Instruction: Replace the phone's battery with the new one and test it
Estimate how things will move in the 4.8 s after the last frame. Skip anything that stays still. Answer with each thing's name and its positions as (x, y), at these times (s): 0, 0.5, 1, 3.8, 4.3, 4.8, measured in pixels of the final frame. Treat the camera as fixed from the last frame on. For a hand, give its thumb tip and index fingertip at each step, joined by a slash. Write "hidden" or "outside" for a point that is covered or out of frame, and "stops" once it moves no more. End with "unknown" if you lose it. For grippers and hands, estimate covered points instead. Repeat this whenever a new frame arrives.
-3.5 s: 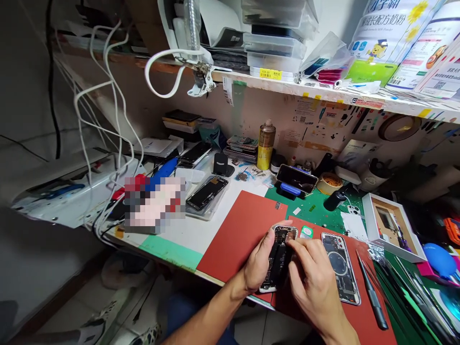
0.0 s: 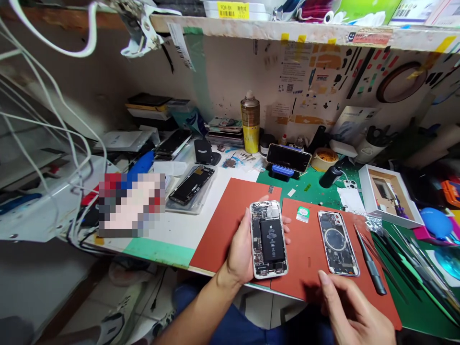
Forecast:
left hand: (249, 206)/(266, 196) (277, 233)/(261, 200) (280, 231)/(259, 200) unknown

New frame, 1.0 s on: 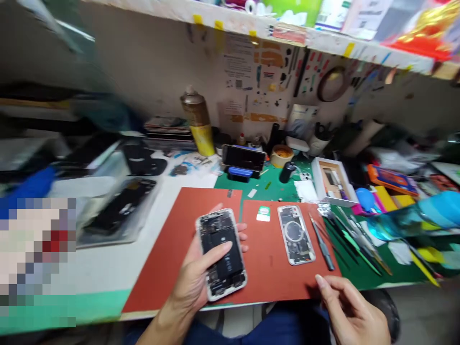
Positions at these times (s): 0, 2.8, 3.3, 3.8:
right hand: (321, 284)/(319, 282) (359, 119)/(365, 116) unknown

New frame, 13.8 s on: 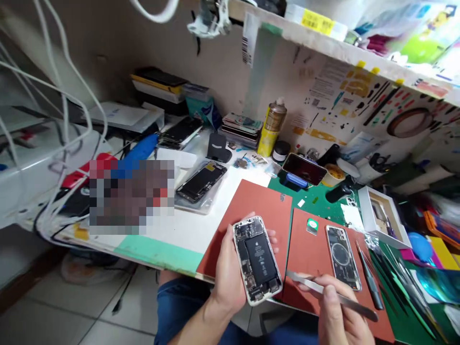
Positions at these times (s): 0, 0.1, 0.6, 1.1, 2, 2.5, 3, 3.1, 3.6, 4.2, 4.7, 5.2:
flat metal pry tool: (332, 295) (322, 297) (316, 286) (313, 285) (312, 269) (310, 266) (308, 267) (308, 266) (309, 265) (307, 266) (309, 267) (310, 269)
left hand: (236, 225)/(255, 216) (239, 225)/(256, 216) (245, 224)/(258, 216) (245, 222)/(258, 216) (246, 224)/(259, 217) (248, 222)/(259, 217) (247, 223)/(264, 218) (246, 223)/(264, 219) (246, 221)/(257, 216) (247, 221)/(257, 217) (243, 224)/(254, 216) (244, 225)/(258, 218)
right hand: (327, 285)/(313, 282) (318, 289)/(304, 284) (310, 283)/(296, 281) (306, 282)/(294, 277) (309, 267)/(296, 274) (310, 261)/(298, 268) (305, 264)/(293, 269) (306, 262)/(295, 268) (310, 261)/(298, 268) (311, 260)/(300, 267) (312, 261)/(299, 270) (313, 261)/(298, 273)

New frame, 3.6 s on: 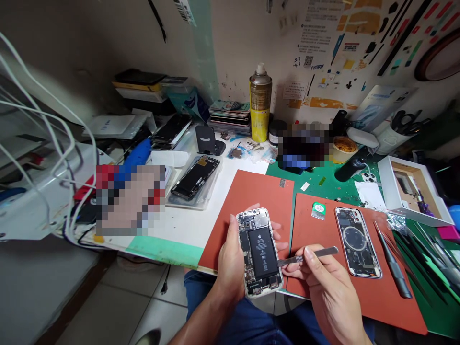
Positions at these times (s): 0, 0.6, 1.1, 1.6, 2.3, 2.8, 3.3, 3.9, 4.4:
black phone battery: (263, 252) (263, 252) (260, 254) (258, 256) (261, 256) (261, 255) (263, 256) (259, 258) (258, 260)
flat metal pry tool: (308, 256) (307, 256) (308, 257) (312, 260) (312, 269) (308, 263) (308, 264) (300, 270) (302, 269)
right hand: (308, 251)/(298, 258) (310, 251)/(299, 258) (309, 252)/(297, 261) (311, 252)/(296, 264) (303, 267)/(289, 273) (305, 255)/(295, 261) (305, 259)/(295, 263) (301, 264)/(291, 269) (303, 260)/(290, 265)

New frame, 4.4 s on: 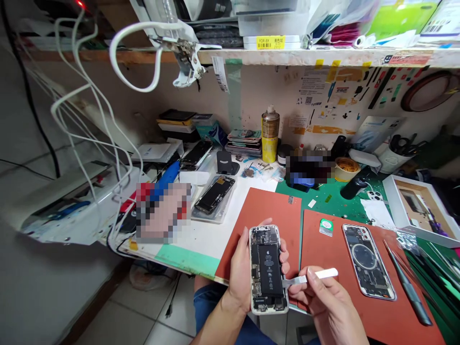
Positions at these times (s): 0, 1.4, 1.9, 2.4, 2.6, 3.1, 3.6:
black phone battery: (270, 269) (275, 273) (278, 272) (283, 268) (284, 267) (323, 245) hidden
flat metal pry tool: (310, 277) (318, 256) stops
left hand: (251, 226)/(271, 221) (246, 233)/(266, 222) (249, 230)/(272, 222) (249, 228)/(272, 224) (251, 228)/(274, 224) (252, 228)/(275, 224) (263, 221)/(267, 220)
right hand: (311, 270)/(300, 276) (273, 272)/(275, 277) (278, 272)/(277, 272) (283, 270)/(279, 272) (283, 269)/(281, 269) (320, 253)/(322, 242) unknown

